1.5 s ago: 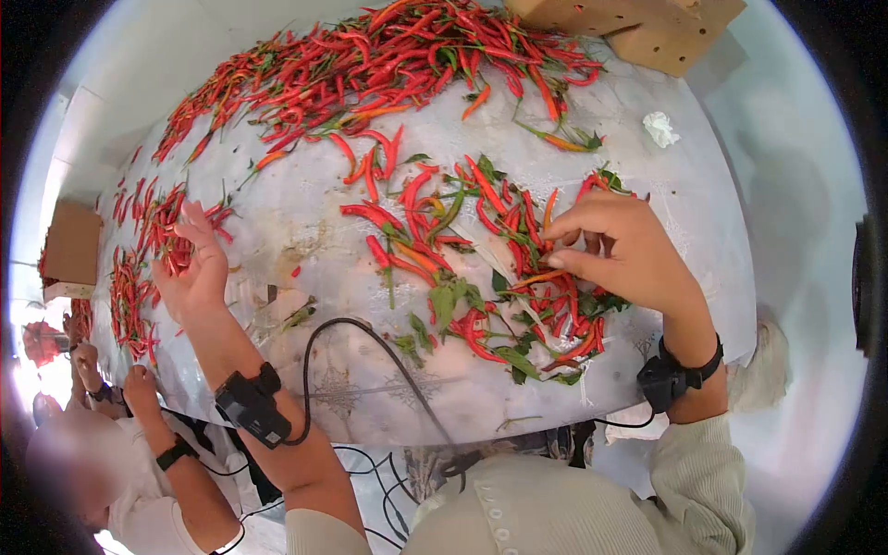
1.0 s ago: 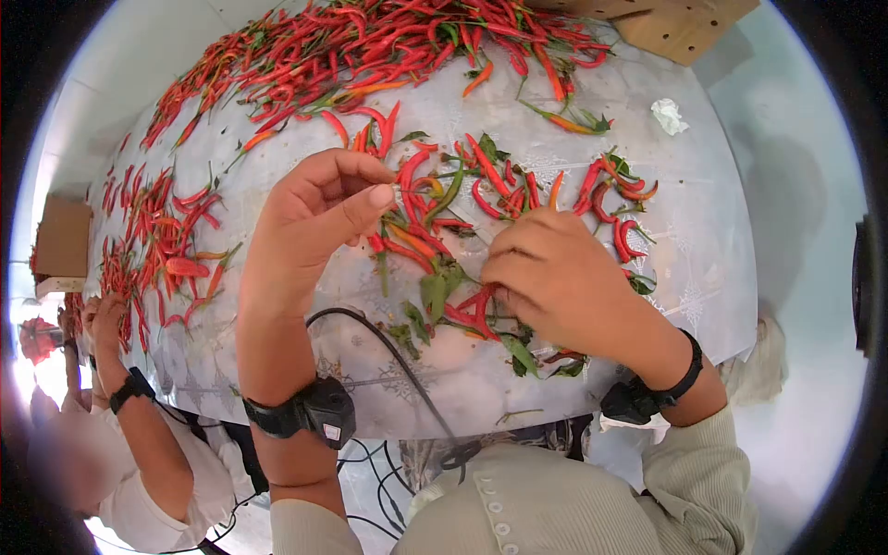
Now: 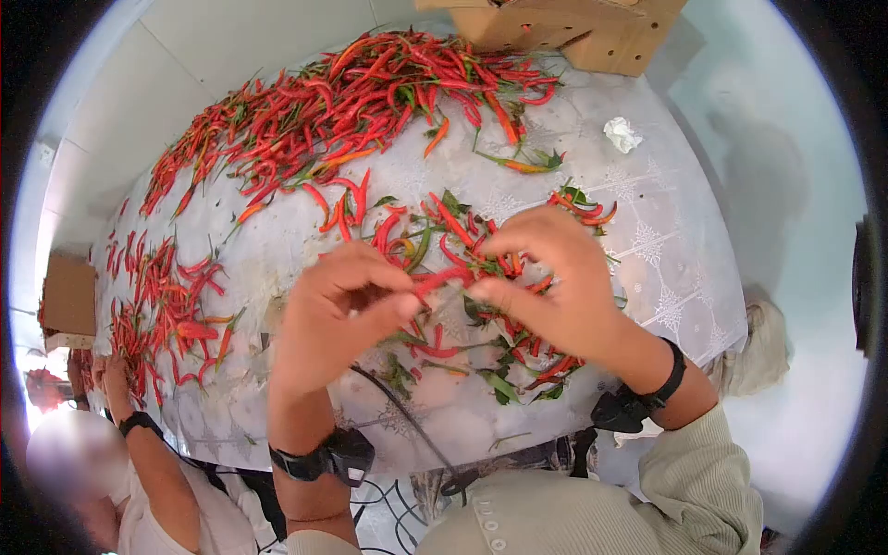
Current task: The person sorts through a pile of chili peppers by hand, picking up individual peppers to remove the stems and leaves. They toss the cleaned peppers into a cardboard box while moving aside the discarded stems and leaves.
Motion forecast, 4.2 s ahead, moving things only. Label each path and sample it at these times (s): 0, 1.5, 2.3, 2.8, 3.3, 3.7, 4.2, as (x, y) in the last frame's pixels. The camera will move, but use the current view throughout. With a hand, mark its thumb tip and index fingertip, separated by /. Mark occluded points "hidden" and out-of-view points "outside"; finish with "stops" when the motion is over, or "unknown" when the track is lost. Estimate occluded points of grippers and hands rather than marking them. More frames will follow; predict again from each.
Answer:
broad green leaf: (410, 334) (410, 334) (377, 250) hidden hidden hidden hidden
curved red chili pepper: hidden hidden hidden (481, 270) (443, 272) (373, 255) (339, 236)
left hand: (409, 302)/(406, 286) (375, 330)/(371, 273) (366, 265)/(353, 258) (378, 275)/(374, 258) (417, 307)/(415, 285) (374, 274)/(383, 257) (333, 242)/(349, 236)
right hand: (487, 288)/(497, 259) (611, 319)/(602, 271) (523, 364)/(515, 333) (515, 285)/(509, 270) (494, 295)/(500, 271) (446, 322)/(441, 300) (446, 325)/(452, 307)

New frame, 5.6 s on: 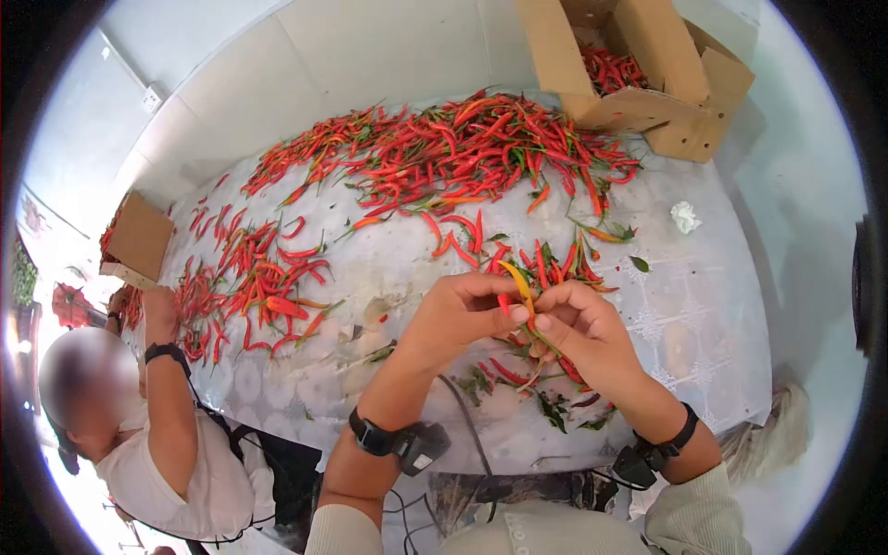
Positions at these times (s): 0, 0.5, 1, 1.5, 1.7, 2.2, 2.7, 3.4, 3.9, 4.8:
curved red chili pepper: (504, 302) (457, 270) (470, 273) hidden hidden hidden hidden hidden hidden hidden
yellow-orange chili pepper: (520, 283) (454, 250) hidden hidden hidden hidden hidden hidden hidden hidden
long orange chili pepper: hidden hidden (528, 284) (599, 185) (577, 225) (538, 334) stops
red chili pepper with stem: hidden hidden hidden hidden hidden (569, 261) (569, 261) (594, 271) (587, 233) (455, 243)
left hand: (521, 315)/(525, 294) (465, 277)/(469, 270) (480, 283)/(482, 273) (281, 245)/(296, 233) (386, 243)/(387, 221) (494, 300)/(490, 277) (503, 312)/(499, 306) (489, 323)/(489, 306) (497, 297)/(493, 281) (443, 241)/(457, 237)
right hand: (540, 318)/(535, 309) (540, 338)/(542, 322) (540, 327)/(539, 318) (619, 239)/(614, 225) (601, 269)/(600, 254) (575, 283)/(570, 276) (609, 268)/(600, 259) (611, 264)/(610, 255) (614, 249)/(619, 238) (582, 278)/(584, 270)

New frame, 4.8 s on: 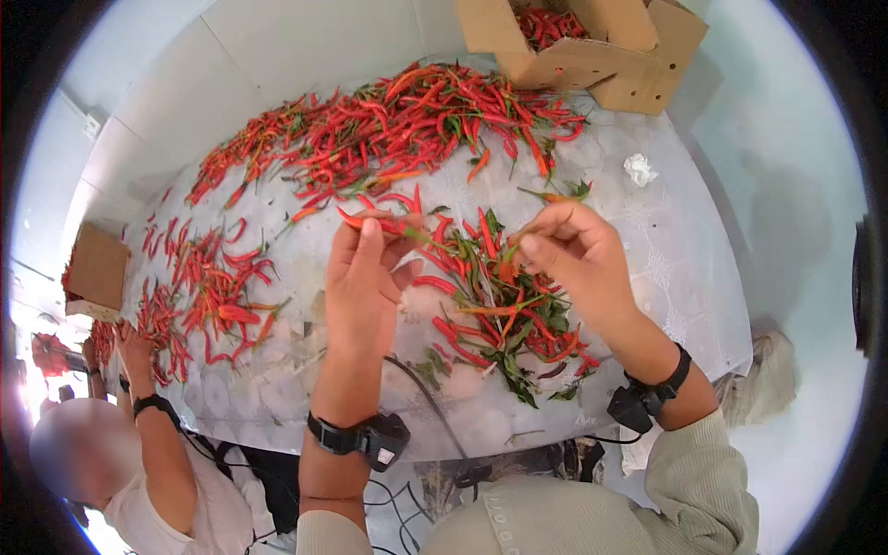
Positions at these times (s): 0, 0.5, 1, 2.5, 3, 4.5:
red chili pepper with stem: (380, 223) (445, 246) (422, 246) hidden hidden hidden
plump red chili pepper: (433, 283) hidden hidden (433, 283) (467, 299) (404, 240)
orange-red chili pepper: (506, 265) (471, 255) (449, 235) hidden hidden hidden
left hand: (370, 223)/(386, 217) (459, 265)/(473, 255) (457, 264)/(457, 255) (429, 298)/(432, 271) (469, 303)/(468, 280) (402, 234)/(410, 230)
right hand: (528, 243)/(529, 235) (520, 284)/(523, 282) (508, 291)/(510, 282) (535, 255)/(543, 245) (501, 312)/(506, 287) (556, 236)/(554, 219)

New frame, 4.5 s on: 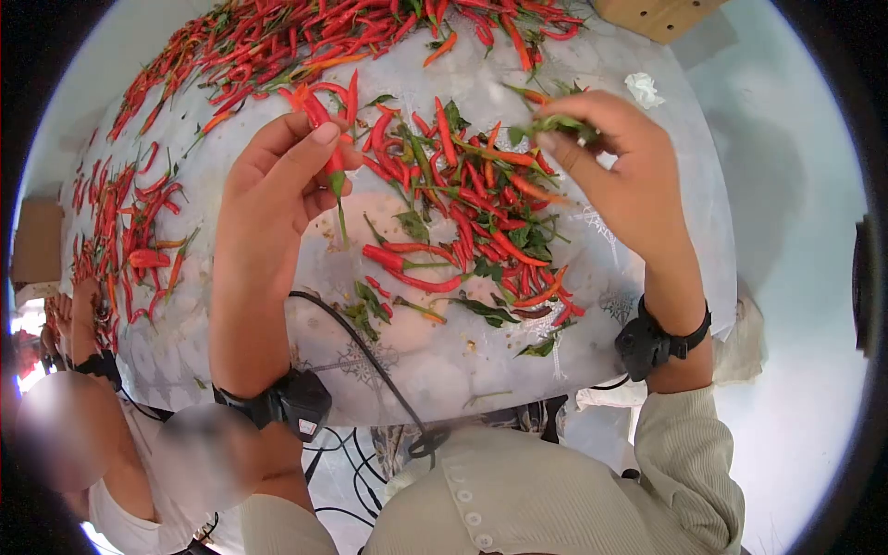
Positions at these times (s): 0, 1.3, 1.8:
plump red chili pepper: (325, 136) (352, 135) (350, 132)
left hand: (318, 126)/(333, 122) (357, 145)/(359, 141) (354, 145)/(358, 137)
right hand: (550, 140)/(549, 116) (505, 239)/(509, 211) (548, 166)/(542, 140)

